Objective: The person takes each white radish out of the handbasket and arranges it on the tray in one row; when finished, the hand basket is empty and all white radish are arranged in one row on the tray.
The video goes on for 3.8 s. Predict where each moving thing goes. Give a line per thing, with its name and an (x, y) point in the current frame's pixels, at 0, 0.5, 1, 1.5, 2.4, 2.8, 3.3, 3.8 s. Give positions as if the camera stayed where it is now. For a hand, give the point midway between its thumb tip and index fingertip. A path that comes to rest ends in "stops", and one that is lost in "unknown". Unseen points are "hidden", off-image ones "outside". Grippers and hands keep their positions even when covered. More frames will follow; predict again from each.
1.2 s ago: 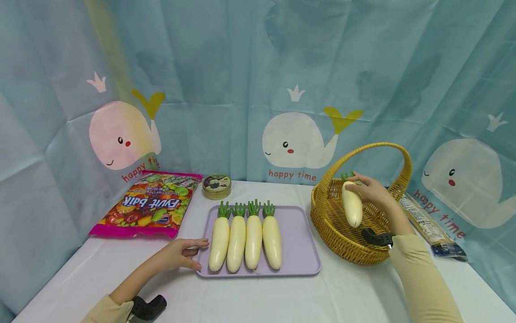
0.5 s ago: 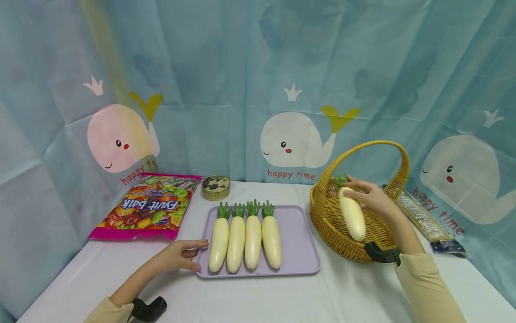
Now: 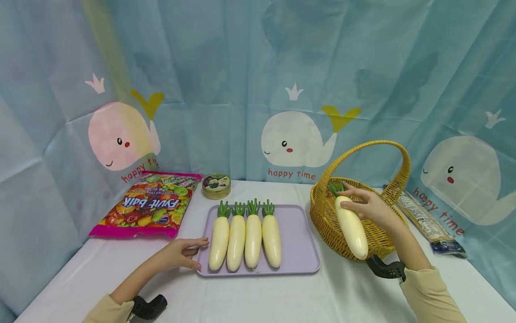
white radish with green top: (352, 227) (357, 240) (353, 243) (344, 247) (307, 243) (299, 240) (293, 240) (290, 240)
right hand: (336, 200) (337, 210) (333, 213) (323, 219) (288, 219) (282, 219) (279, 219) (276, 220)

